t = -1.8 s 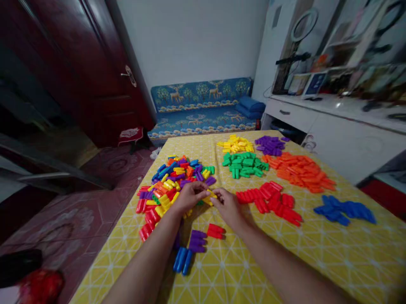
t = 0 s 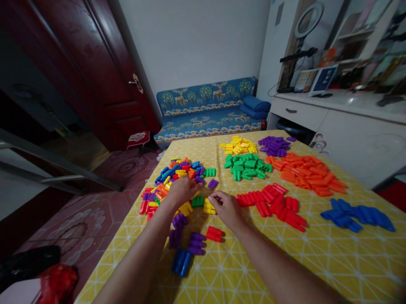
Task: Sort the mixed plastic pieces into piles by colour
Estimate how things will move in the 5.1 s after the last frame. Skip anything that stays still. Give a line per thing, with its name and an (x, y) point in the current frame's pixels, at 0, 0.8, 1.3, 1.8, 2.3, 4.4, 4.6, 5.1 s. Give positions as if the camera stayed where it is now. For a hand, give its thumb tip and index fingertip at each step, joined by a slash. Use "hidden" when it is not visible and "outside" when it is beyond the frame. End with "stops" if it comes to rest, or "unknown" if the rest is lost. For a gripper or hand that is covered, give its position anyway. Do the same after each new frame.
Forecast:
purple plastic piece: (213, 184) hidden hidden hidden (207, 180) (261, 142) hidden hidden
green plastic piece: (210, 172) (207, 180) (197, 185) stops
left hand: (201, 183)/(194, 191) (207, 185)/(212, 182) (190, 176)/(197, 174) (194, 185)/(202, 181) (212, 182)/(212, 177) (211, 192)/(214, 182) (210, 191)/(212, 180) (215, 189)/(216, 178)
right hand: (210, 197)/(210, 201) (212, 196)/(211, 202) (212, 197)/(211, 201) (212, 197)/(211, 201) (217, 192)/(214, 192) (252, 151)/(253, 144) (229, 174)/(226, 166) (217, 195)/(212, 188)

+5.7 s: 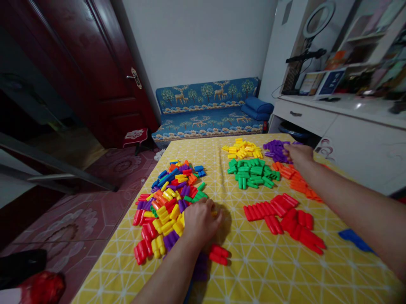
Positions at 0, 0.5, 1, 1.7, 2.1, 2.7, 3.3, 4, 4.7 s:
yellow plastic piece: (216, 218) (216, 217) (223, 207) (219, 214) (229, 189) hidden hidden hidden hidden
green plastic piece: (199, 195) (199, 195) (199, 195) (204, 191) (208, 190) (210, 194) (212, 197) (221, 193) (220, 198)
left hand: (221, 211)/(213, 212) (224, 215)/(215, 217) (218, 201)/(221, 200) (207, 204)/(210, 196) (214, 205)/(222, 200) (221, 206)/(230, 203) (209, 197)/(215, 193) (204, 193)/(211, 191) (215, 199)/(217, 195)
right hand: (283, 146)/(285, 148) (260, 159)/(262, 156) (220, 211)/(219, 198) (221, 214)/(218, 207) (232, 187)/(232, 183) (233, 151)/(235, 148) (213, 199)/(208, 200) (220, 198)/(216, 194) (222, 194)/(218, 191)

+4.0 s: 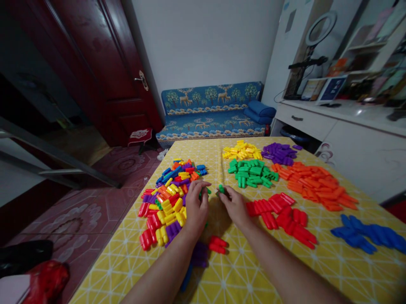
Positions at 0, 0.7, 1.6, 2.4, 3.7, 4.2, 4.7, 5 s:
green plastic piece: (221, 189) (220, 194) (229, 178) hidden hidden hidden hidden hidden
green plastic piece: (207, 192) (208, 198) (209, 195) (217, 190) hidden hidden hidden hidden
blue plastic piece: (201, 169) (201, 169) (201, 169) (201, 169) (201, 169) (204, 173) (210, 191) (210, 191)
left hand: (206, 188)/(212, 186) (215, 194)/(217, 191) (213, 193)/(218, 188) (219, 196)/(213, 187) (202, 164)/(204, 165) (208, 177)/(209, 168) (207, 169)/(208, 167) (187, 160)/(181, 156)
right hand: (220, 194)/(216, 191) (222, 190)/(218, 188) (232, 181)/(230, 177) (218, 191)/(218, 185) (213, 200)/(210, 198) (214, 197)/(211, 197) (218, 193)/(215, 191) (218, 192)/(215, 191)

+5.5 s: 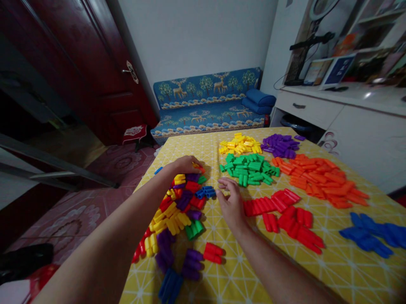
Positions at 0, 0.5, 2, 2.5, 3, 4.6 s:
blue plastic piece: (206, 193) (209, 198) (316, 210) (341, 223) (365, 235) outside
blue plastic piece: hidden hidden (207, 208) (207, 208) (207, 208) (222, 221)
left hand: (202, 173)/(203, 168) (203, 203)/(210, 192) (206, 202)/(210, 192) (206, 202)/(211, 193) (206, 202)/(212, 196) (218, 220)/(224, 208)
right hand: (221, 190)/(220, 181) (217, 203)/(207, 189) (318, 204)/(317, 196) unknown

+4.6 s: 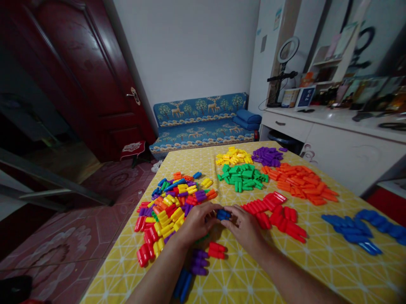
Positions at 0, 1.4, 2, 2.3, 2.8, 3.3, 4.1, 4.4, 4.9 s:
blue plastic piece: (223, 215) (345, 210) stops
red plastic piece: (218, 251) (218, 251) (221, 238) (222, 233) hidden hidden hidden hidden (223, 228)
purple plastic piece: (200, 262) (200, 262) (196, 260) (193, 216) hidden hidden (207, 205) (217, 203) (228, 196)
purple plastic piece: hidden hidden hidden hidden (211, 230) (211, 230) (211, 230) (211, 230) (214, 220)
blue plastic piece: (184, 285) (184, 285) (184, 285) (187, 242) (194, 228) stops
left hand: (219, 220)/(224, 210) (214, 214)/(220, 209) (186, 185)/(192, 184) (184, 183)/(189, 182) (202, 200)/(209, 190) (202, 197)/(204, 193) (204, 196)/(208, 192) (207, 201)/(210, 198) (237, 237)/(233, 215)
right hand: (225, 221)/(222, 210) (341, 215)/(341, 207) outside/(180, 262) (187, 258)/(181, 243) (213, 203)/(211, 193) (212, 208)/(209, 195) (205, 210)/(206, 196) (210, 204)/(214, 199) (222, 195)/(226, 188)

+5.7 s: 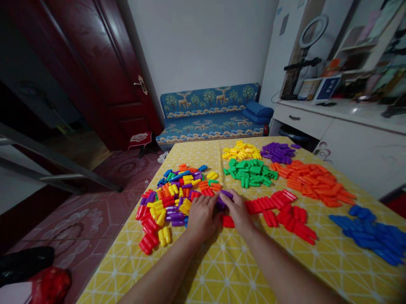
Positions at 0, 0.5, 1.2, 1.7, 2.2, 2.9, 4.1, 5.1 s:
green plastic piece: (209, 213) (209, 213) (209, 213) (209, 213) (209, 213) (209, 213) (221, 215) (217, 214)
purple plastic piece: (224, 198) (217, 201) (240, 182) (285, 149) hidden hidden hidden hidden
purple plastic piece: (220, 204) (214, 204) (238, 185) (283, 154) hidden hidden hidden hidden
orange plastic piece: (216, 187) (216, 187) (216, 187) (216, 187) (216, 187) (210, 190) (225, 193) (224, 190)
red plastic piece: hidden hidden (207, 197) (207, 197) (207, 197) (207, 197) (219, 199) (212, 197)
left hand: (220, 213)/(220, 198) (208, 198)/(210, 195) (211, 201)/(211, 195) (212, 202)/(213, 196) (209, 201)/(212, 195) (201, 197)/(199, 185) (219, 206)/(214, 190) (209, 200)/(210, 197)
right hand: (221, 193)/(221, 195) (216, 200)/(213, 196) (238, 177)/(239, 173) (286, 132)/(285, 133) (277, 140)/(278, 139) (212, 196)/(207, 184) (218, 192)/(218, 194) (224, 188)/(215, 186)

